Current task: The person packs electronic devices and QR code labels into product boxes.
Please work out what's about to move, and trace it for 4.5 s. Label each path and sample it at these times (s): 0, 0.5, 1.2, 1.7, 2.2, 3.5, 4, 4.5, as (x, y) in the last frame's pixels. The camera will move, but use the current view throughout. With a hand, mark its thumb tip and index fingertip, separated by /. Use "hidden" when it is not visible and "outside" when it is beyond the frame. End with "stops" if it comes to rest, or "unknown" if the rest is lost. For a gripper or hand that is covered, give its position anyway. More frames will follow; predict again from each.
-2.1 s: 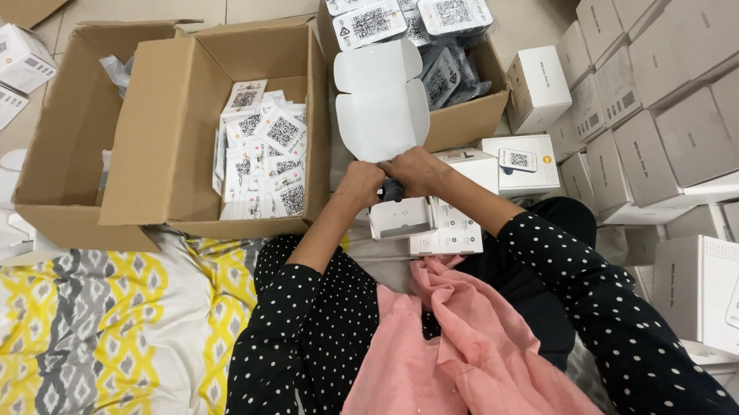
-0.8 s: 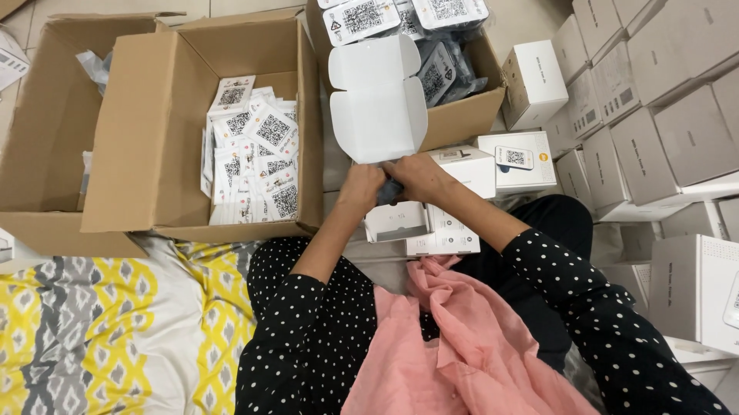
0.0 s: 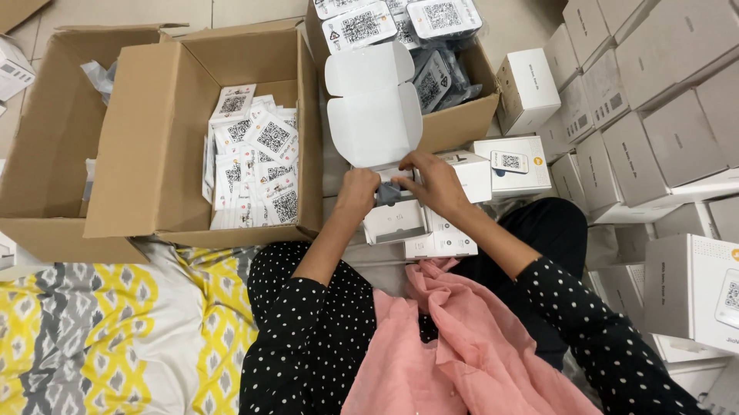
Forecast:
white product box with hinged lid: (389, 203) (393, 204) (392, 202) (375, 189) (357, 185) (351, 187) stops
plastic-wrapped QR code device: (432, 81) (432, 81) (432, 81) (432, 81) (432, 81) (440, 62) (444, 54) (387, 91)
left hand: (364, 192)/(370, 190) (364, 192)/(368, 188) (391, 215)/(362, 162) (377, 206)/(344, 162) (364, 202)/(329, 160) (434, 90)/(425, 109) (431, 109)/(414, 97) (368, 103)/(369, 97)
right hand: (395, 190)/(403, 170) (404, 209)/(417, 170) (396, 192)/(414, 158) (387, 200)/(400, 153) (368, 199)/(383, 161) (428, 87)/(442, 64) (444, 74)/(461, 52) (432, 94)/(420, 84)

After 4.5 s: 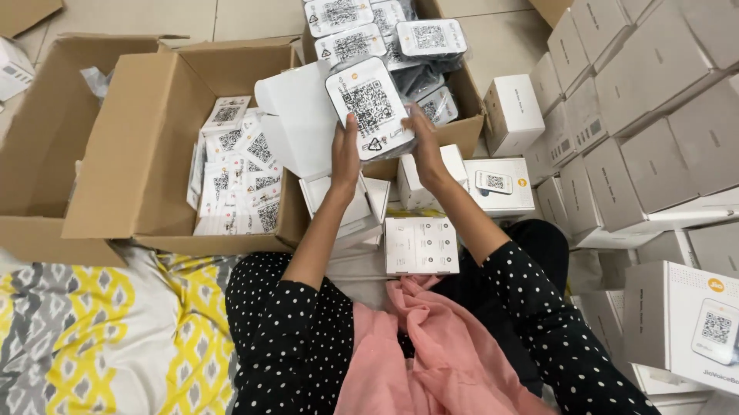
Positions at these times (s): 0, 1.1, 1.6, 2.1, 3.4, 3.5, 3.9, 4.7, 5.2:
plastic-wrapped QR code device: (369, 107) (341, 201) (334, 191) (331, 197) (340, 192) (339, 192) (335, 189) (336, 195) (338, 203)
left hand: (351, 117)/(356, 112) (321, 192)/(332, 185) (317, 189)/(325, 185) (356, 230)/(331, 196) (363, 206)/(338, 179) (363, 205)/(338, 179) (362, 205)/(340, 178) (362, 205)/(337, 179) (295, 155)/(272, 153)
right hand: (414, 112)/(405, 103) (334, 173)/(329, 148) (350, 178)/(355, 175) (351, 183)/(352, 183) (381, 217)/(363, 175) (384, 214)/(363, 175) (381, 204)/(372, 186) (382, 208)/(377, 193) (394, 193)/(392, 174)

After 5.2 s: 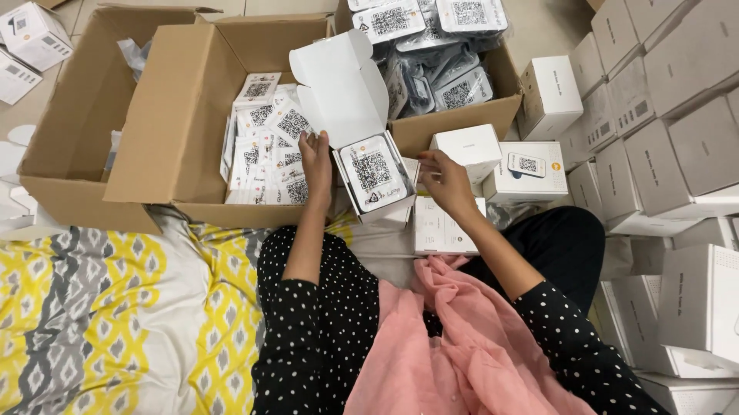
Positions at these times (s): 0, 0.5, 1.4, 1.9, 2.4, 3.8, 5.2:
white product box with hinged lid: (374, 176) (373, 173) (373, 177) (375, 177) (380, 186) (394, 185) (390, 182)
left hand: (326, 131)/(301, 130) (286, 111)/(314, 107) (311, 148)/(326, 144) (316, 146)/(332, 147) (355, 177)/(347, 171) (344, 147)/(335, 129) (352, 145)/(368, 130)
right hand: (424, 173)/(422, 155) (410, 160)/(412, 147) (427, 124)/(409, 133) (424, 126)/(409, 139) (391, 164)/(398, 142) (423, 126)/(403, 119) (417, 131)/(393, 128)

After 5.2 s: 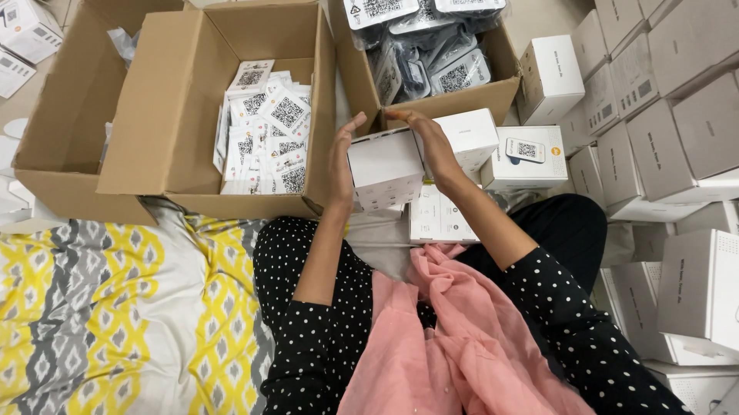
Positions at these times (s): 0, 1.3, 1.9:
left hand: (347, 133)/(363, 117) (355, 159)/(353, 143) (385, 186)/(362, 171)
right hand: (413, 117)/(389, 114) (416, 149)/(412, 127) (413, 174)/(415, 157)

